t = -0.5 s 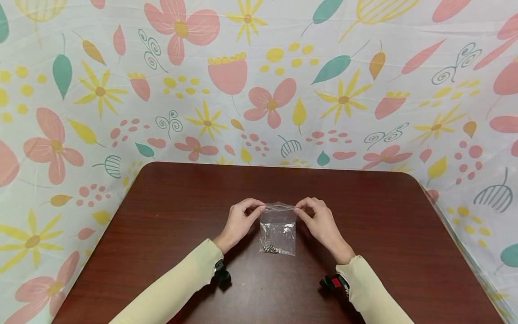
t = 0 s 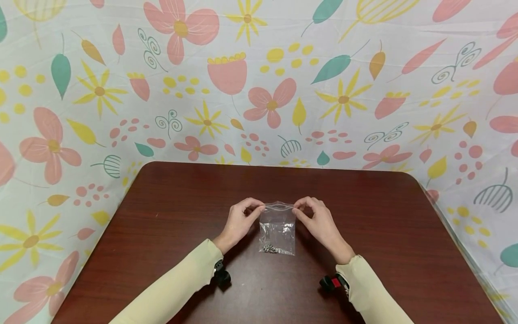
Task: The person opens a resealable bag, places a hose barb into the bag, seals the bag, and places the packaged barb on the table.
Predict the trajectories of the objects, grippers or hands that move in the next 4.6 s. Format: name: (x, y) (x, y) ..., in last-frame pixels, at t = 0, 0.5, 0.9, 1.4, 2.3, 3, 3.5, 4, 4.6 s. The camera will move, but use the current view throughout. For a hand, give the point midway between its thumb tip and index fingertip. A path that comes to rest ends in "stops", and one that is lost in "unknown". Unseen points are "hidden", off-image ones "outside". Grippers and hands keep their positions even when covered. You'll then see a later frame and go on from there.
right hand: (302, 210) (301, 210) (300, 210) (298, 210) (293, 210) (292, 211) (290, 211) stops

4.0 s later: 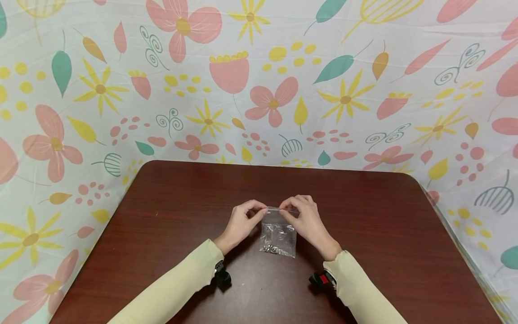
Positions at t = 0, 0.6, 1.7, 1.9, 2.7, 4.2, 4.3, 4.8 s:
right hand: (288, 212) (287, 211) (282, 213) (281, 213) (287, 213) (302, 205) stops

